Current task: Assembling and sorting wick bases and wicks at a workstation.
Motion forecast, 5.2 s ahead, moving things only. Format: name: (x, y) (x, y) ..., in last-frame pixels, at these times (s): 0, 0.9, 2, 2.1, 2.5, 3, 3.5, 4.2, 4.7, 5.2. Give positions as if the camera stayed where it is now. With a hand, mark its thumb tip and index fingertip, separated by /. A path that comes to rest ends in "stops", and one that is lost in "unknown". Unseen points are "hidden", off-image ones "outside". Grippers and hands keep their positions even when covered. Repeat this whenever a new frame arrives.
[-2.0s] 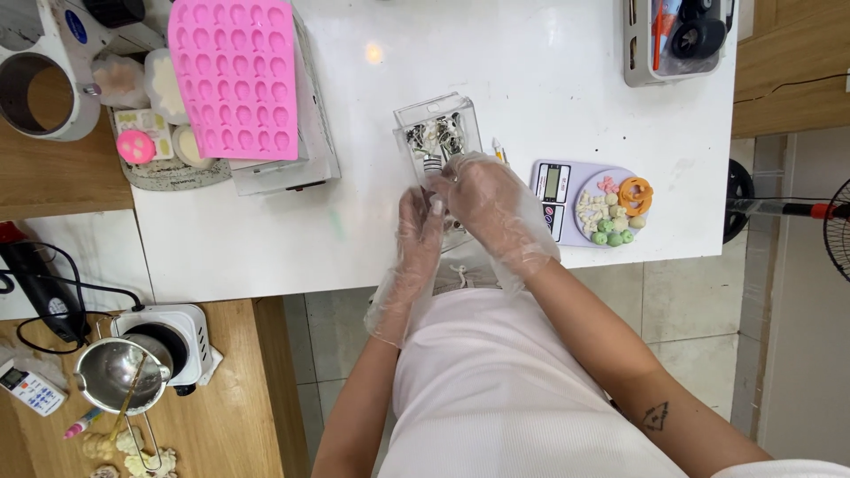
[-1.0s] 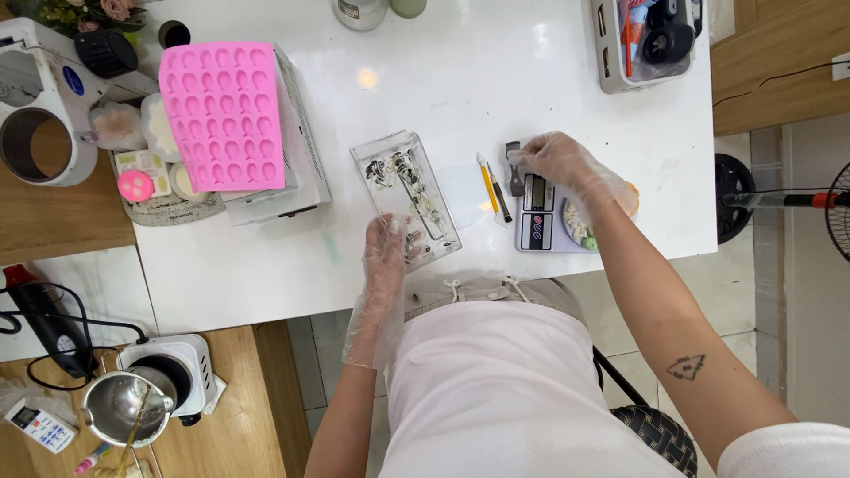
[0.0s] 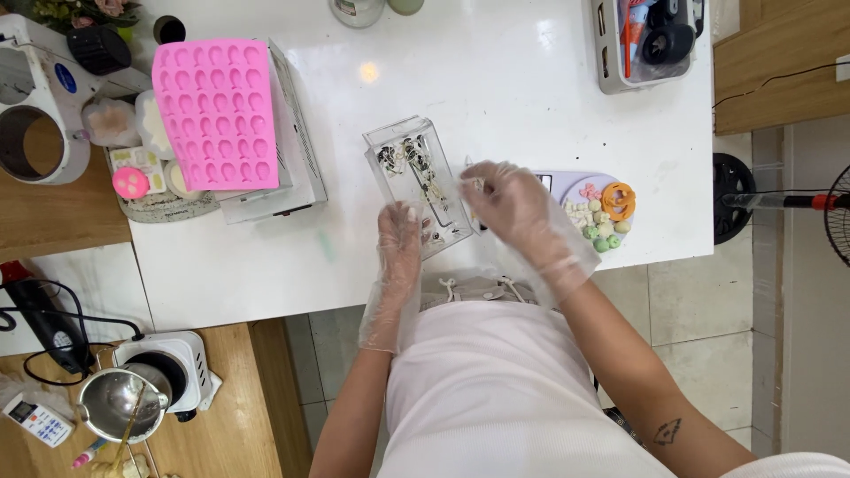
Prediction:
clear plastic box of wicks: (420, 186) (424, 186) (399, 182) (402, 184) (418, 180) (431, 186) (429, 191) (410, 187) (390, 193) (383, 194)
shiny metal wick holder: (489, 181) (472, 187) stops
long L-shaped hex key: (426, 194) (433, 190) (415, 190) (416, 190) (429, 181) (451, 204) (478, 231) (489, 182) (496, 175) (451, 189)
left hand: (413, 215)/(401, 202) (416, 209)/(411, 204) (393, 206)/(394, 199) (396, 208)/(396, 200) (416, 212)/(409, 200) (419, 210)/(416, 201) (417, 211)/(418, 206) (401, 208)/(400, 202) (385, 215)/(384, 212) (379, 213)/(379, 211)
right hand: (466, 186)/(471, 182) (483, 218)/(485, 230) (505, 218)/(516, 223) (505, 212)/(512, 216) (437, 212)/(448, 213) (440, 208)/(455, 218) (474, 219)/(475, 227) (505, 213)/(506, 226) (501, 195)/(506, 202) (461, 212)/(469, 219)

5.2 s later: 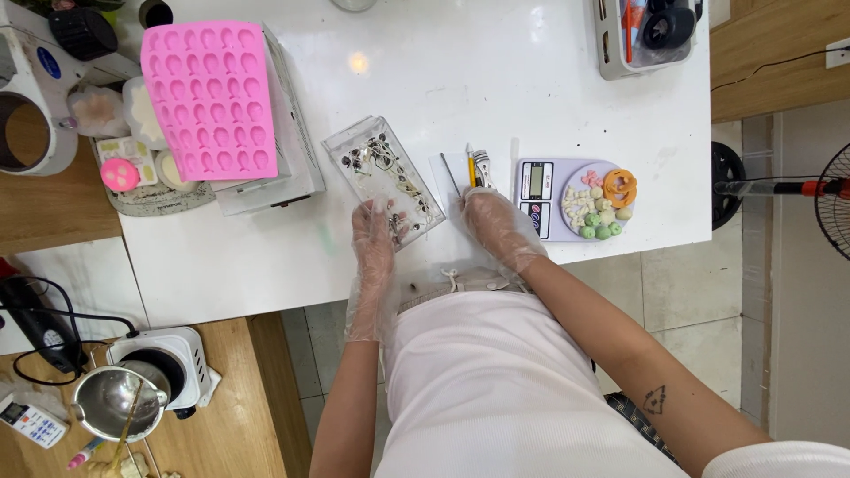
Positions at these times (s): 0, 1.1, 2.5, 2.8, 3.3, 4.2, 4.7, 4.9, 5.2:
clear plastic box of wicks: (382, 183) (389, 172) (373, 183) (380, 183) (406, 184) (403, 199) (392, 195) stops
long L-shaped hex key: (452, 178) hidden (436, 191) stops
left hand: (380, 203)/(378, 201) (393, 203)/(388, 195) (372, 216)/(367, 203) (380, 215)/(393, 208) (413, 216)/(401, 202) (397, 221)/(379, 212) (371, 215)/(352, 215) (362, 226)/(350, 231) (371, 252)/(356, 252)
right hand: (462, 201)/(470, 208) (410, 229)/(427, 226) (479, 167)/(483, 165) (467, 187)/(472, 185) (430, 182)/(431, 154) (462, 204)/(465, 196) (444, 202)/(444, 198) (410, 199)/(422, 204) (395, 202)/(420, 202)

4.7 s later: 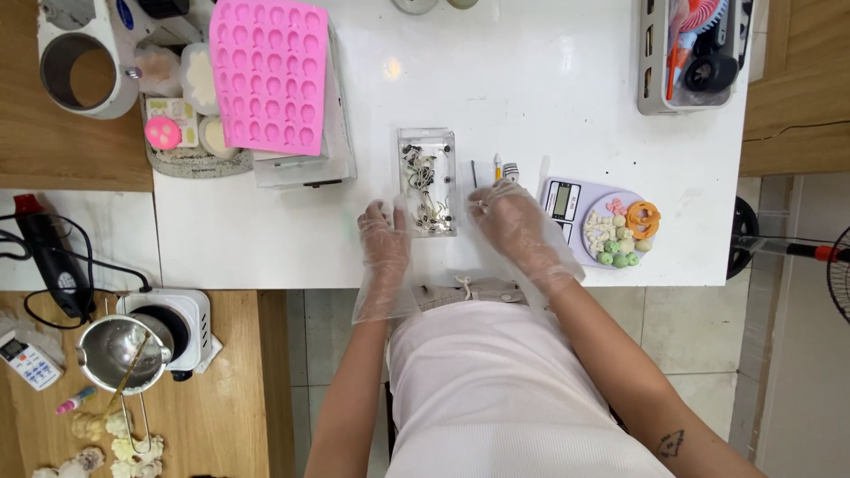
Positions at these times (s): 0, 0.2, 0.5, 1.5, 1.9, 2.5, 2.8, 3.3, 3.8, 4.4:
bunch of thin candle wicks: hidden hidden hidden (455, 161) (464, 259) (421, 265) (364, 240) (362, 230) (358, 207) (454, 240)
left hand: (399, 206)/(380, 203) (391, 214)/(377, 218) (395, 240)/(379, 239) (566, 405)/(491, 355) (476, 279)/(462, 251) (421, 274)/(431, 283) (370, 261)/(383, 264) (364, 254)/(377, 258) (368, 231)/(377, 229) (448, 246)/(455, 248)
right hand: (475, 204)/(475, 200) (439, 197)/(450, 204) (425, 196)/(449, 201) (470, 171)/(468, 168) (483, 247)/(469, 241) (431, 221)/(426, 211) (435, 186)/(438, 188) (421, 187)/(424, 188) (497, 198)/(503, 201) (459, 235)/(459, 238)

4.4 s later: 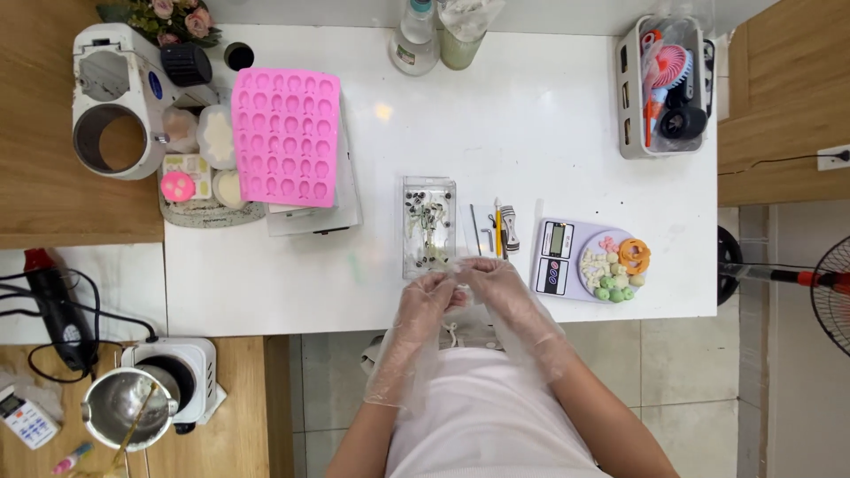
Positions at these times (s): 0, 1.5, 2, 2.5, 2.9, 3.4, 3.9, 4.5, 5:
bunch of thin candle wicks: (454, 272) (372, 230) (366, 228) (404, 237) (406, 237) (412, 239) (416, 235) (420, 220) (414, 234)
left hand: (449, 279)/(455, 280) (373, 252)/(379, 255) (371, 251)/(375, 252) (389, 230)/(399, 235) (403, 243)/(414, 240) (404, 247)/(418, 246) (406, 248)/(420, 259) (407, 239)/(419, 241) (408, 238)/(418, 250)
right hand: (460, 268)/(458, 270) (399, 220)/(421, 215) (430, 223)/(430, 223) (417, 227)/(414, 220) (407, 232)/(406, 220) (416, 233)/(415, 224) (434, 217)/(433, 222) (444, 193)/(438, 205) (423, 223)/(418, 232)

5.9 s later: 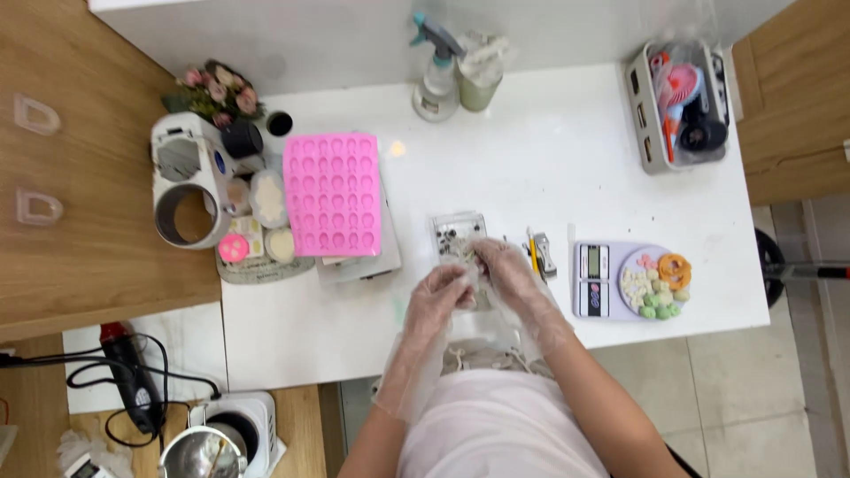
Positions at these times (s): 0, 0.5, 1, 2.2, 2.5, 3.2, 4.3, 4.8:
bunch of thin candle wicks: (469, 266) (464, 268) (460, 270) (422, 265) (425, 266) (418, 273) (456, 278) (430, 274)
left hand: (461, 280)/(464, 274) (473, 292)/(478, 290) (443, 281)/(456, 278) (397, 274)/(412, 279) (407, 264)/(422, 272) (397, 275)/(414, 281) (437, 281)/(444, 276) (438, 305)/(451, 302)
right hand: (477, 245)/(469, 252) (467, 253)/(460, 261) (477, 254)/(475, 265) (499, 235)/(498, 235) (488, 245)/(486, 233) (481, 228)/(488, 232) (469, 281)/(471, 274) (456, 308)/(452, 294)

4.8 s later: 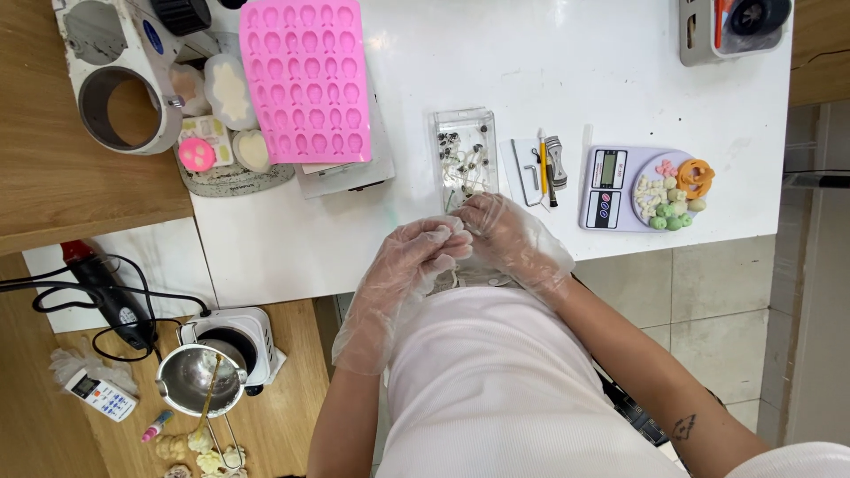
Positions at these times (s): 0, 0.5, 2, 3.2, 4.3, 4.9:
bunch of thin candle wicks: (430, 194) (398, 189) (389, 201) (388, 205) (391, 206) (428, 211)
left hand: (441, 230)/(455, 226) (402, 212)/(412, 206) (393, 209)/(404, 202) (394, 215)/(406, 207) (402, 212)/(412, 207) (411, 190)/(440, 202)
right hand: (458, 230)/(454, 215) (513, 178)/(514, 171) (466, 188)/(476, 167) (487, 162)/(490, 160) (482, 166)/(493, 168) (497, 211)/(484, 199)

